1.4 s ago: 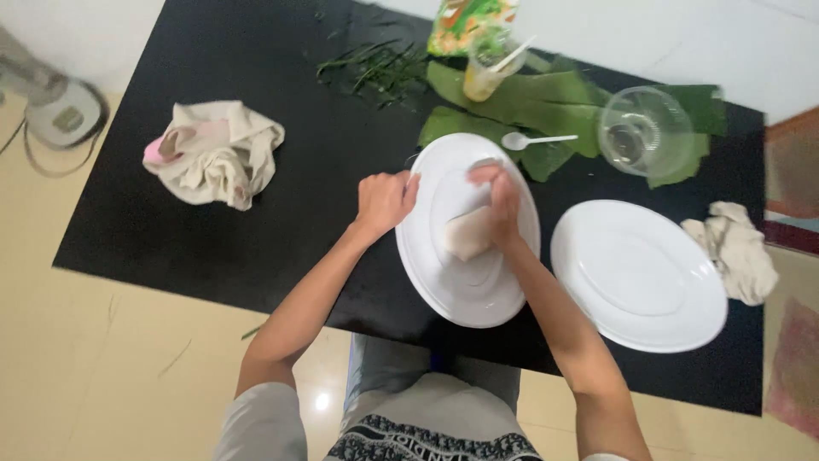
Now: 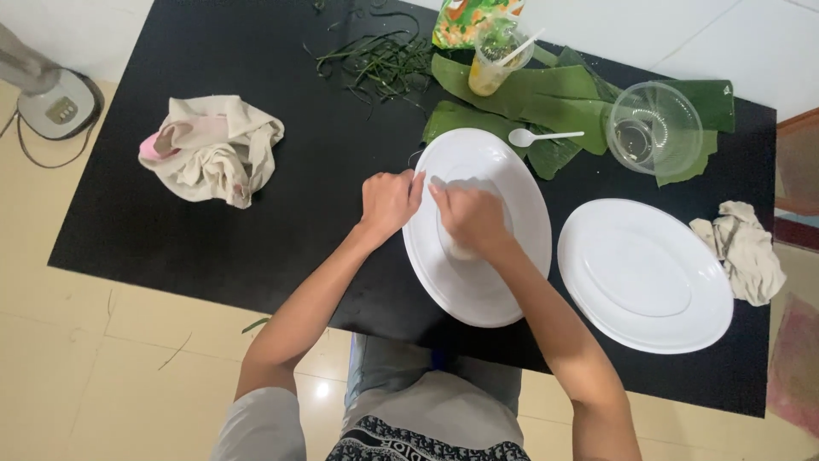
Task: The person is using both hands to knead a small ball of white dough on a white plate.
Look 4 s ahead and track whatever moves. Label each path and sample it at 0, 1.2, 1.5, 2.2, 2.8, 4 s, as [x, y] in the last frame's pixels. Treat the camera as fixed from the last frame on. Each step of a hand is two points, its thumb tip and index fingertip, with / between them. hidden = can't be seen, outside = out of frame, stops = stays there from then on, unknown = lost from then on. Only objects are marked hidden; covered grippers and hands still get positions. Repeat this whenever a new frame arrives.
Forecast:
ball of white dough: [463, 243] [462, 246] [463, 250] [460, 253] [462, 234] [485, 206]
white oval plate: [476, 228] [481, 227] [480, 229] [478, 225] [476, 208] [480, 227]
right hand: [432, 190]/[454, 211] [446, 234]/[451, 207] [461, 266]/[466, 235] [446, 204]/[470, 216] [489, 207]/[478, 167] [471, 198]/[477, 172]

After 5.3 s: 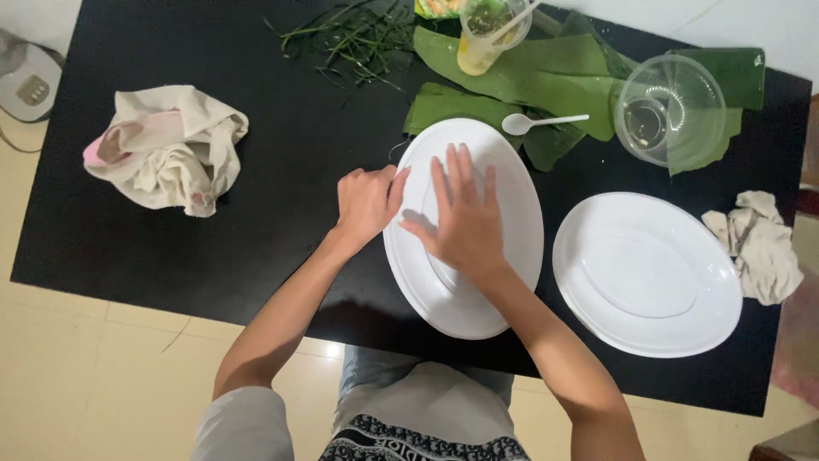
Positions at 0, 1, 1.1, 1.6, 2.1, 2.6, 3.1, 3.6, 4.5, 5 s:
ball of white dough: hidden [464, 261] [467, 258] [466, 237] [454, 255] [451, 258] [448, 261] [463, 259] [435, 266] hidden
right hand: [400, 221]/[434, 160] [470, 274]/[461, 255] [480, 269]/[467, 251] [461, 229]/[462, 210] [450, 225]/[468, 225] [398, 225]/[432, 167] [449, 259]/[441, 196] [480, 278]/[486, 248] [405, 245]/[447, 244] [389, 203]/[424, 161]

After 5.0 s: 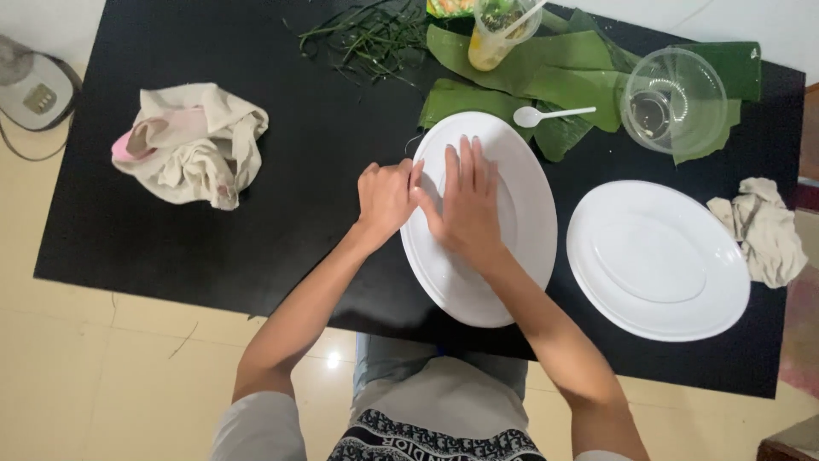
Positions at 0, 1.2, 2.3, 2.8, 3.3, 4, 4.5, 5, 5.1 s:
ball of white dough: hidden [489, 278] [483, 204] [479, 223] [471, 221] [459, 218] [477, 233] [508, 234] [501, 229]
right hand: [413, 193]/[446, 151] [472, 271]/[487, 271] [485, 203]/[483, 175] [499, 250]/[482, 214] [441, 183]/[471, 190] [463, 190]/[445, 159] [462, 242]/[467, 216] [500, 242]/[510, 226] [504, 236]/[516, 213]

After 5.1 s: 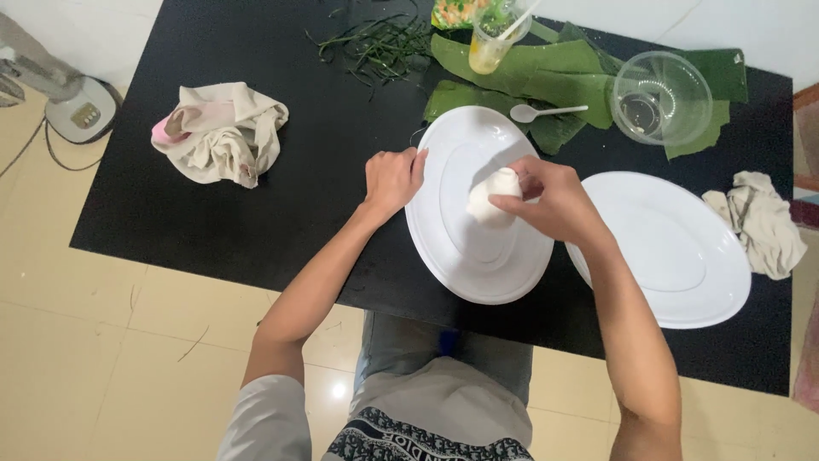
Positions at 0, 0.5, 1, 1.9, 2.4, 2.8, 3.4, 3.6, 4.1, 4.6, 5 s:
ball of white dough: [494, 197] [471, 194] [471, 202] [467, 214] [477, 223] [475, 229] [479, 222] [480, 219] [482, 214] [484, 216] [468, 223]
white oval plate: [480, 205] [481, 198] [480, 198] [481, 200] [478, 202] [477, 204] [473, 196] [473, 187] [480, 192] stops
right hand: [496, 203]/[508, 183] [475, 213]/[468, 189] [459, 140]/[480, 128] [455, 186]/[448, 167] [511, 198]/[475, 212] [451, 177]/[478, 202] [433, 181]/[457, 153] [449, 171]/[469, 133] [481, 221]/[481, 193] [497, 218]/[503, 190] [440, 201]/[459, 169]

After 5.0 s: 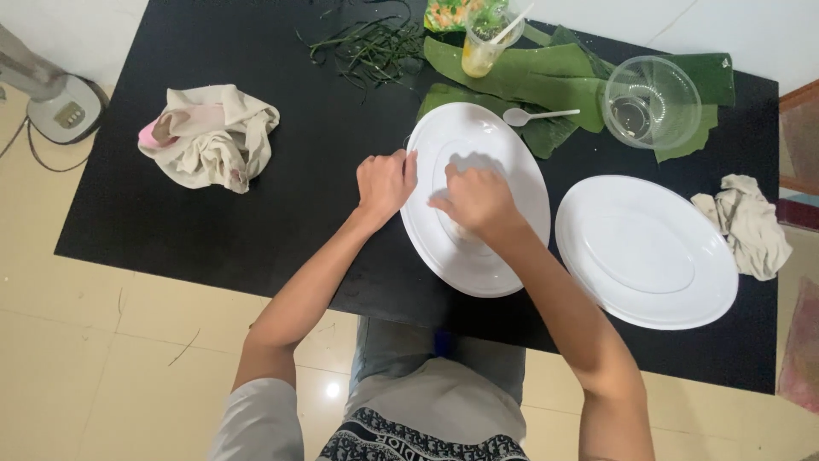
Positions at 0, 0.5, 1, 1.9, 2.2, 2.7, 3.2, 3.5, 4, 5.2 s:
ball of white dough: [463, 228] [471, 222] hidden hidden [463, 236] [467, 244] [462, 245] [459, 245] [482, 251] [457, 203]
right hand: [435, 205]/[454, 174] [444, 162]/[463, 172] [444, 197]/[466, 186] [455, 170]/[458, 138] [471, 212]/[441, 218] [460, 197]/[474, 211] [429, 226]/[449, 168] [451, 251]/[438, 213] [481, 263]/[471, 243] [488, 197]/[476, 196]

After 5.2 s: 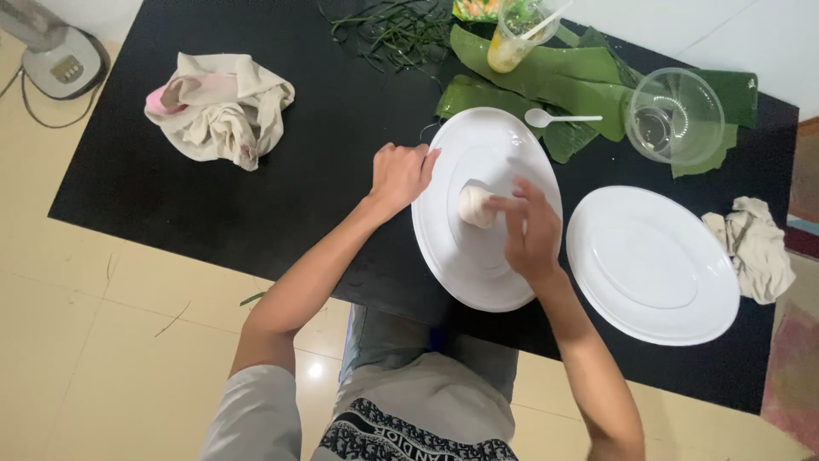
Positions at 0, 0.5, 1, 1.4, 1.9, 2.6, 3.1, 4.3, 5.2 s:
ball of white dough: [477, 206] [472, 208] [468, 210] [479, 217] [476, 225] [475, 245] [474, 253] [494, 206] [477, 213]
right hand: [511, 204]/[496, 200] [428, 161]/[464, 140] [477, 196]/[449, 167] [533, 217]/[477, 199] [528, 223]/[490, 196] [460, 203]/[448, 166] [459, 255]/[442, 209] [500, 180]/[503, 175] [470, 244]/[480, 199]

